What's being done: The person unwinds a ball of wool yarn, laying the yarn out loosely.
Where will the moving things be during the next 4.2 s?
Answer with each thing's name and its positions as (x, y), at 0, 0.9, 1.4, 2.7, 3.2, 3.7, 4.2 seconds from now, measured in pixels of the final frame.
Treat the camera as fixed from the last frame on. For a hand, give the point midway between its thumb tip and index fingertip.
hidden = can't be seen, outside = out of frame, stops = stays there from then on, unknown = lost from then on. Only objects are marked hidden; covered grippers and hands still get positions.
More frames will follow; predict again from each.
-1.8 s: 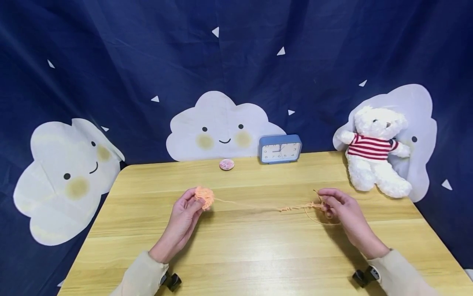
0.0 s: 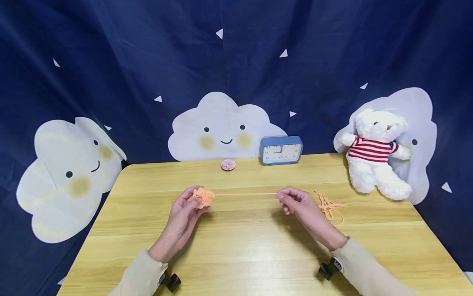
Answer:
orange yarn ball: (203, 197) (194, 197) (189, 202) (181, 193) (189, 194) (192, 191) (199, 192)
left hand: (200, 195) (191, 196) (189, 194) (182, 189) (190, 190) (195, 189) (199, 191)
right hand: (276, 198) (327, 193) (345, 195) (353, 197) (341, 200) (302, 196) (262, 207)

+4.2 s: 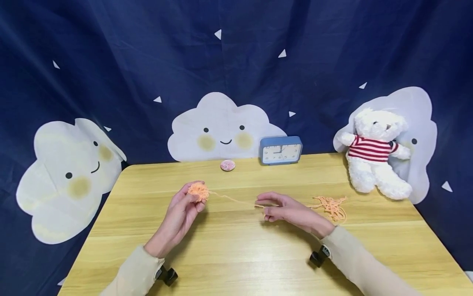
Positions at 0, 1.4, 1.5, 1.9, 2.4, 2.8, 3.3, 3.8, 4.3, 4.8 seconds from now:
orange yarn ball: (198, 192) (193, 191) (193, 191) (186, 194) (187, 196) (180, 195) (180, 199) (182, 192) (188, 191) (191, 191)
left hand: (198, 191) (190, 188) (188, 187) (183, 188) (184, 190) (177, 188) (175, 190) (180, 189) (185, 188) (189, 188)
right hand: (261, 207) (299, 200) (302, 200) (318, 197) (338, 193) (352, 192) (364, 192) (351, 199) (337, 192) (287, 195)

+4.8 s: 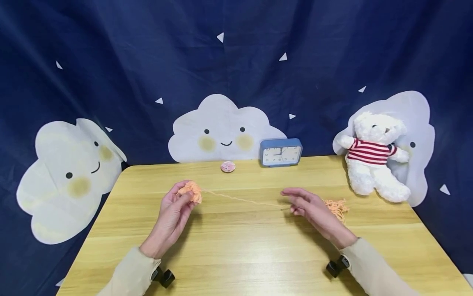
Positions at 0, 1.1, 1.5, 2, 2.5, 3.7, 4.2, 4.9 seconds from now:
orange yarn ball: (191, 192) (191, 193) (188, 194) (181, 198) (176, 195) (168, 193) (178, 190) (184, 189)
loose orange yarn: (336, 209) (332, 210) (338, 207) (327, 211) (335, 208) (350, 209) stops
left hand: (190, 189) (190, 189) (185, 188) (177, 189) (171, 191) (166, 189) (178, 189) (184, 189)
right hand: (287, 196) (269, 208) (287, 206) (320, 197) (353, 194) (380, 195) (360, 201) (287, 198)

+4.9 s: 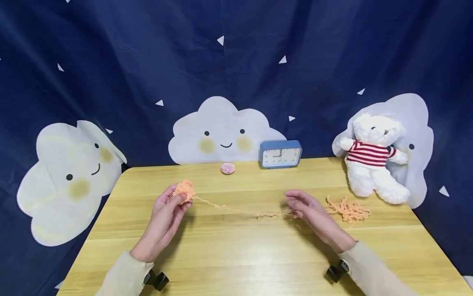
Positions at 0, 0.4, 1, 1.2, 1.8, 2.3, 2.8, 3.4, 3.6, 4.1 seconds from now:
orange yarn ball: (184, 191) (183, 194) (178, 194) (178, 195) (173, 195) (169, 195) (166, 195) (175, 194) stops
loose orange yarn: (348, 210) (348, 210) (348, 211) (351, 211) (334, 211) (347, 211) (349, 211) (345, 210) (344, 210) (352, 209)
left hand: (184, 191) (184, 192) (179, 192) (177, 193) (172, 194) (168, 194) (164, 193) (174, 193) stops
right hand: (287, 200) (253, 213) (280, 207) (298, 201) (336, 199) (363, 197) (367, 205) (355, 203) (351, 201) (306, 202)

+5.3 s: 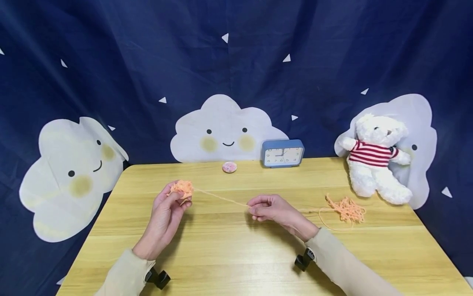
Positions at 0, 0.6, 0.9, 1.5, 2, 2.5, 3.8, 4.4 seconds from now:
orange yarn ball: (183, 190) (181, 194) (179, 199) (179, 199) (180, 192) (175, 200) (180, 193) (183, 192)
loose orange yarn: (348, 210) (347, 211) (349, 211) (336, 207) (346, 209) (349, 210) (351, 209) (346, 210)
left hand: (181, 189) (177, 190) (176, 189) (176, 190) (173, 190) (169, 190) (179, 187) (181, 187)
right hand: (248, 210) (269, 202) (289, 195) (333, 194) (356, 195) (375, 197) (366, 195) (324, 189)

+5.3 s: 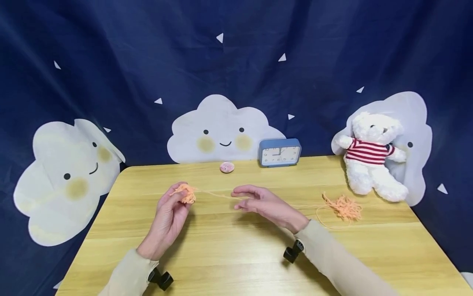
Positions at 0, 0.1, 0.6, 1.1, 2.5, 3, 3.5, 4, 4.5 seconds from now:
orange yarn ball: (186, 193) (187, 194) (185, 195) (188, 195) (173, 197) (173, 199) (180, 199) (185, 198) (186, 199)
left hand: (183, 188) (184, 188) (183, 190) (185, 191) (168, 190) (169, 192) (176, 191) (181, 191) (182, 190)
right hand: (237, 199) (233, 201) (247, 200) (282, 186) (371, 196) (364, 204) (356, 205) (353, 200) (345, 195)

